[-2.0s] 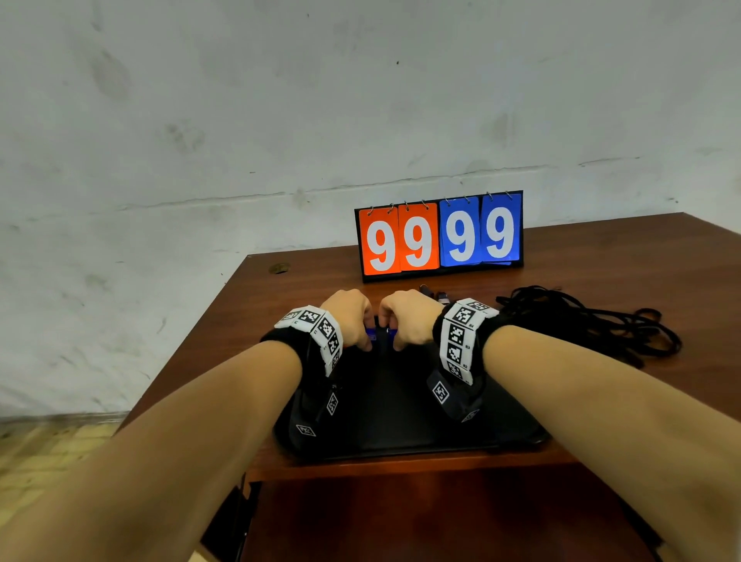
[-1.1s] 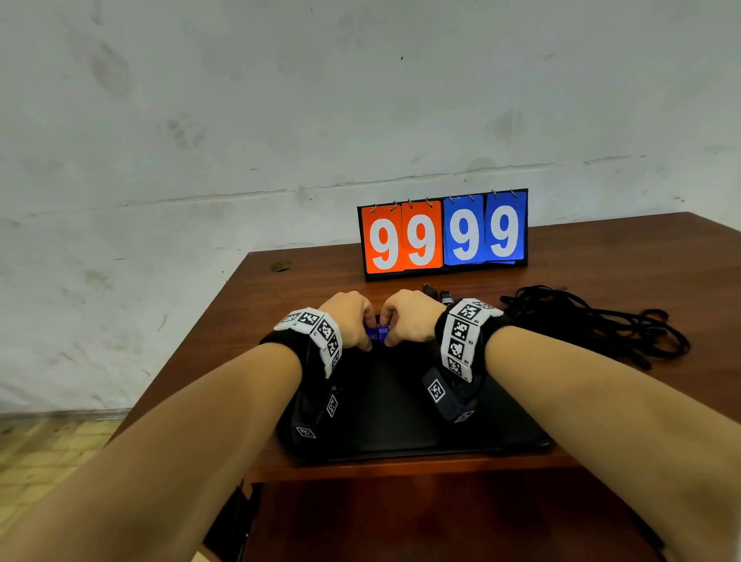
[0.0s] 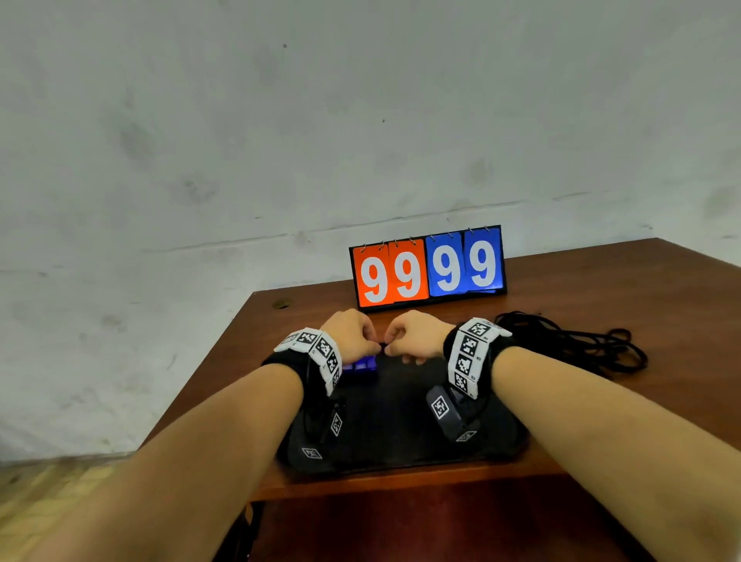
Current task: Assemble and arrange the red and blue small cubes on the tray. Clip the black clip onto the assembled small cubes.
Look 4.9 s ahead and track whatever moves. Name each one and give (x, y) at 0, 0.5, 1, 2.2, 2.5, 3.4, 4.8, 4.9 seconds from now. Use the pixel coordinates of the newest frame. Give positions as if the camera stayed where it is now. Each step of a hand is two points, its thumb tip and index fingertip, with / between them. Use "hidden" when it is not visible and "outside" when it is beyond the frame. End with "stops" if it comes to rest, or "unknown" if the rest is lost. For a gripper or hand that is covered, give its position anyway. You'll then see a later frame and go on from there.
black clip with metal ring: hidden (454, 330) (454, 330) (466, 319) (468, 325) (465, 296) (361, 443) (361, 443)
left hand: (381, 347)/(374, 343) (435, 325)/(442, 326) (422, 319)/(430, 318) (433, 321)/(443, 320) (435, 324)/(445, 326) (425, 307)/(432, 307) (373, 354)/(382, 346) (370, 357)/(380, 350)
right hand: (385, 350)/(387, 344) (492, 320)/(470, 311) (470, 328)/(446, 326) (465, 322)/(471, 325) (472, 327)/(456, 319) (461, 311)/(455, 299) (400, 373)/(392, 369) (394, 385)/(384, 378)

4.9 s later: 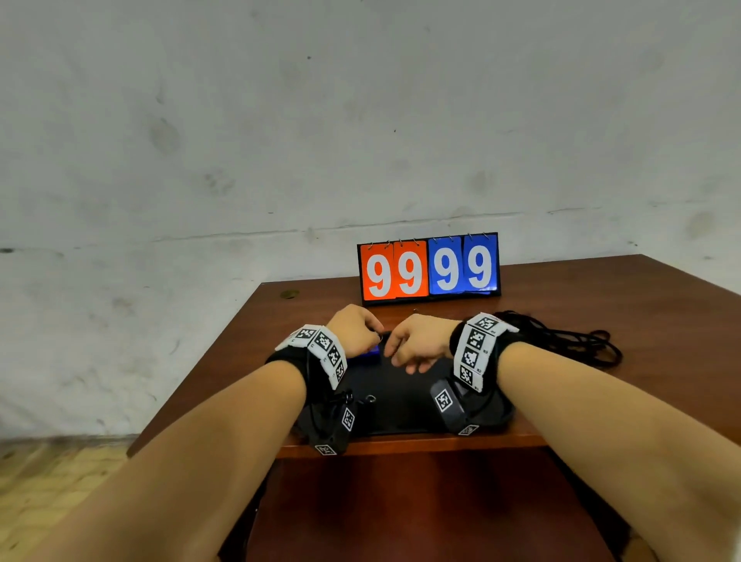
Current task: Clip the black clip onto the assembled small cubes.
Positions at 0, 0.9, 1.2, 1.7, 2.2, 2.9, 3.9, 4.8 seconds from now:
black clip with metal ring: hidden hidden (369, 330) (380, 322) (384, 333) (391, 349) (384, 348) (383, 352)
black clip with metal ring: (366, 403) (356, 376) (376, 330) (390, 321) (408, 337) (401, 347) (394, 346) (394, 350)
left hand: (375, 338)/(384, 334) (330, 342)/(341, 340) (361, 337)/(367, 331) (385, 327)/(385, 319) (383, 336)/(389, 321) (386, 352)/(389, 341) (383, 351)/(382, 340) (405, 320)/(406, 315)
right hand: (396, 363)/(387, 358) (361, 384)/(359, 377) (378, 344)/(370, 330) (388, 323)/(382, 321) (411, 350)/(402, 321) (409, 356)/(392, 317) (398, 352)/(393, 337) (426, 319)/(418, 308)

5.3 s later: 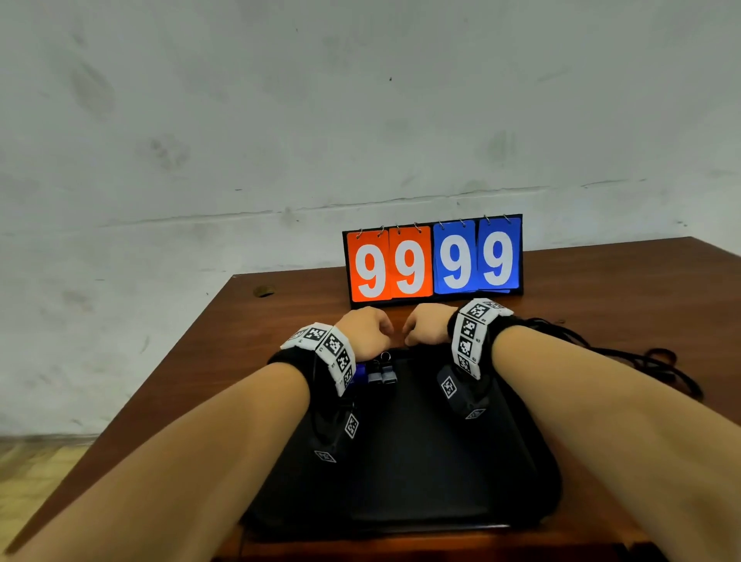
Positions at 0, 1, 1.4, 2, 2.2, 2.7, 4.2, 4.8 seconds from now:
black clip with metal ring: (415, 330) (403, 331) (404, 337) (422, 371) (420, 381) (403, 374) (394, 371) hidden
left hand: (389, 338)/(393, 329) (423, 352)/(414, 323) (423, 363)/(411, 326) (373, 368)/(373, 351) (381, 378)/(379, 357) (387, 383)/(388, 361) (322, 380)/(329, 361) (466, 366)/(468, 350)
right hand: (404, 342)/(407, 340) (412, 339)/(408, 331) (408, 348)/(409, 342) (420, 369)/(422, 367) (415, 374)/(416, 372) (403, 370)/(400, 368) (391, 384)/(385, 354) (515, 366)/(507, 340)

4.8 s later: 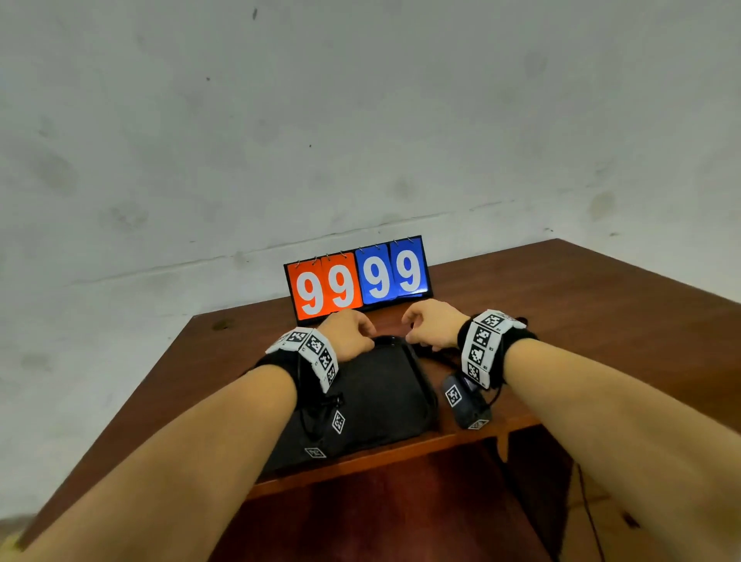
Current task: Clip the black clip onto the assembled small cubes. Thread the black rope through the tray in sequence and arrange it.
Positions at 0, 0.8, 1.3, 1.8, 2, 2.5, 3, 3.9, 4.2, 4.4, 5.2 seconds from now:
black rope: hidden hidden hidden (443, 325) (448, 316) (455, 288) (457, 296) (444, 247) (411, 270) (376, 287) (336, 358)
left hand: (373, 342)/(376, 333) (453, 342)/(456, 336) (444, 326)/(443, 318) (436, 323)/(443, 318) (439, 308)/(448, 303) (483, 266)/(468, 258) (472, 237)/(479, 241) (380, 248)/(392, 239) (331, 276)/(344, 266) (290, 299)/(302, 290) (209, 394)/(207, 390)
right hand: (406, 337)/(403, 322) (499, 332)/(485, 324) (468, 315)/(467, 320) (463, 315)/(460, 320) (468, 297)/(461, 298) (483, 242)/(471, 229) (480, 262)/(481, 240) (491, 242)/(482, 252) (472, 256)/(469, 265) (447, 275)/(444, 282) (412, 353)/(413, 357)

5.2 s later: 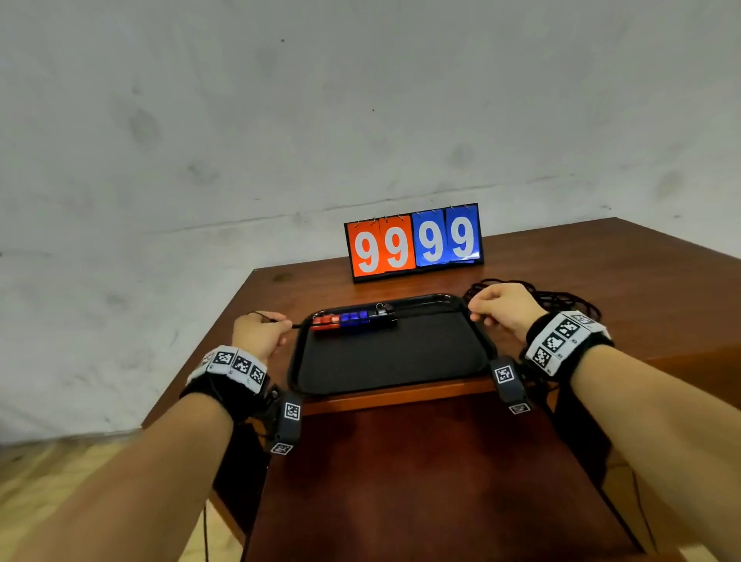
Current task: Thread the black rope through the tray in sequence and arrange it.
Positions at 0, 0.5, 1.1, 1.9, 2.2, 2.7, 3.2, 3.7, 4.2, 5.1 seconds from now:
black rope: (384, 315) (386, 339) (388, 349) (396, 345) stops
black rope: hidden hidden hidden hidden hidden hidden hidden (530, 310) (530, 308) (520, 273)
left hand: (287, 326)/(286, 321) (290, 350)/(294, 354) (292, 349)/(286, 356) (290, 334)/(283, 317) (342, 316)/(337, 298) (440, 299)/(440, 289) (479, 287)/(484, 281) (498, 286)/(506, 282) (494, 292)/(500, 288) (527, 253)/(518, 250)
right hand: (471, 305)/(472, 308) (477, 324)/(478, 330) (475, 325)/(474, 328) (484, 322)/(476, 319) (504, 315)/(502, 302) (552, 300)/(547, 287) (530, 303)/(519, 287) (544, 333)/(528, 328) (539, 328)/(537, 328) (508, 236)/(510, 233)

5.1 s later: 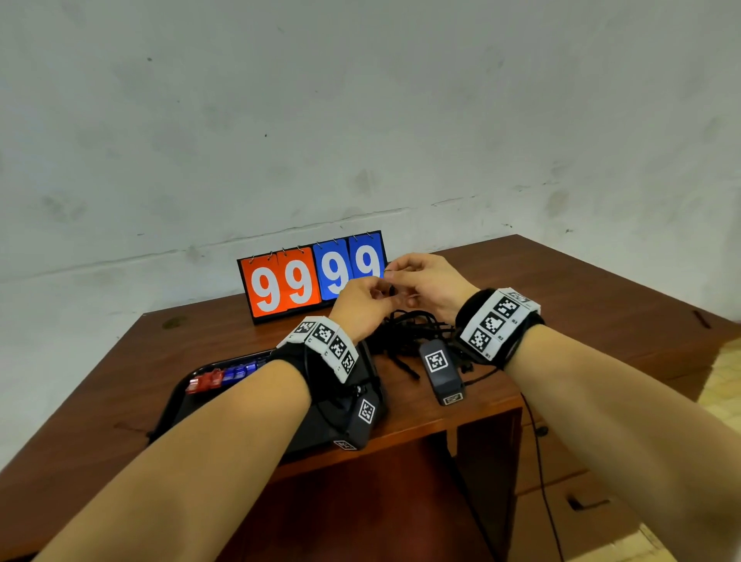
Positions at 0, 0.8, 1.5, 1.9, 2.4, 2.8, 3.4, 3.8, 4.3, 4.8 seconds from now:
black rope: (402, 315) (398, 310) (375, 286) (367, 293) (355, 310) (315, 316) (253, 355) (245, 379) (264, 409) (268, 412)
left hand: (406, 295)/(399, 290) (348, 268)/(356, 261) (295, 287)/(302, 279) (277, 298)/(282, 289) (268, 302)/(274, 294) (206, 326)/(213, 314) (109, 380)/(113, 367) (95, 421)/(100, 414) (137, 427)/(137, 430) (147, 441)/(146, 441)
right hand: (385, 277)/(387, 274) (379, 283)/(372, 289) (402, 283)/(394, 286) (421, 286)/(415, 289) (421, 290)/(416, 294) (399, 307)/(397, 309) (372, 341)/(369, 336) (367, 353)/(363, 356) (371, 370)/(369, 373) (370, 383)/(369, 378)

